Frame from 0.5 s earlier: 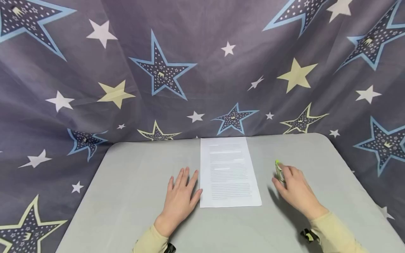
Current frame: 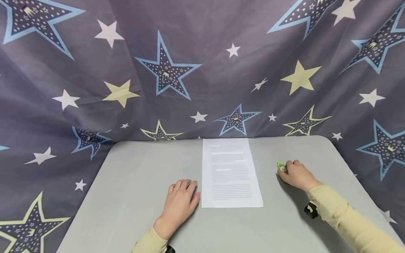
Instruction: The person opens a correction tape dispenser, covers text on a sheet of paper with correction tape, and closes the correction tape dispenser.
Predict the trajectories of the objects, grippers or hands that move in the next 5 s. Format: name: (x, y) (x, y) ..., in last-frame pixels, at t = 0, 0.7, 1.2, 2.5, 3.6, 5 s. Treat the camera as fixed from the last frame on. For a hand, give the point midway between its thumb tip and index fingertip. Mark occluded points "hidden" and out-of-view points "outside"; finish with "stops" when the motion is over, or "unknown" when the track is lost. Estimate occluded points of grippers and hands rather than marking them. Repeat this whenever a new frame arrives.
green correction tape dispenser: (282, 168) (283, 171) (281, 179) (245, 192) (241, 183) (240, 180)
left hand: (193, 186) (193, 192) (195, 192) (231, 192) (232, 190) (210, 183)
right hand: (277, 170) (277, 174) (273, 181) (243, 194) (232, 184) (235, 182)

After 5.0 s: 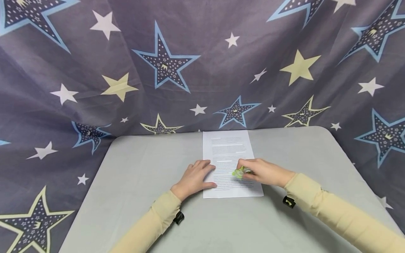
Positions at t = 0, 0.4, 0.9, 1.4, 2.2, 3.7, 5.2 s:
green correction tape dispenser: (240, 172) (236, 174) (230, 174) (227, 175) (225, 176) (239, 174) (238, 179)
left hand: (211, 176) (212, 176) (212, 176) (211, 177) (211, 177) (211, 177) (226, 183)
right hand: (235, 174) (230, 174) (224, 175) (222, 176) (220, 176) (236, 173) (231, 179)

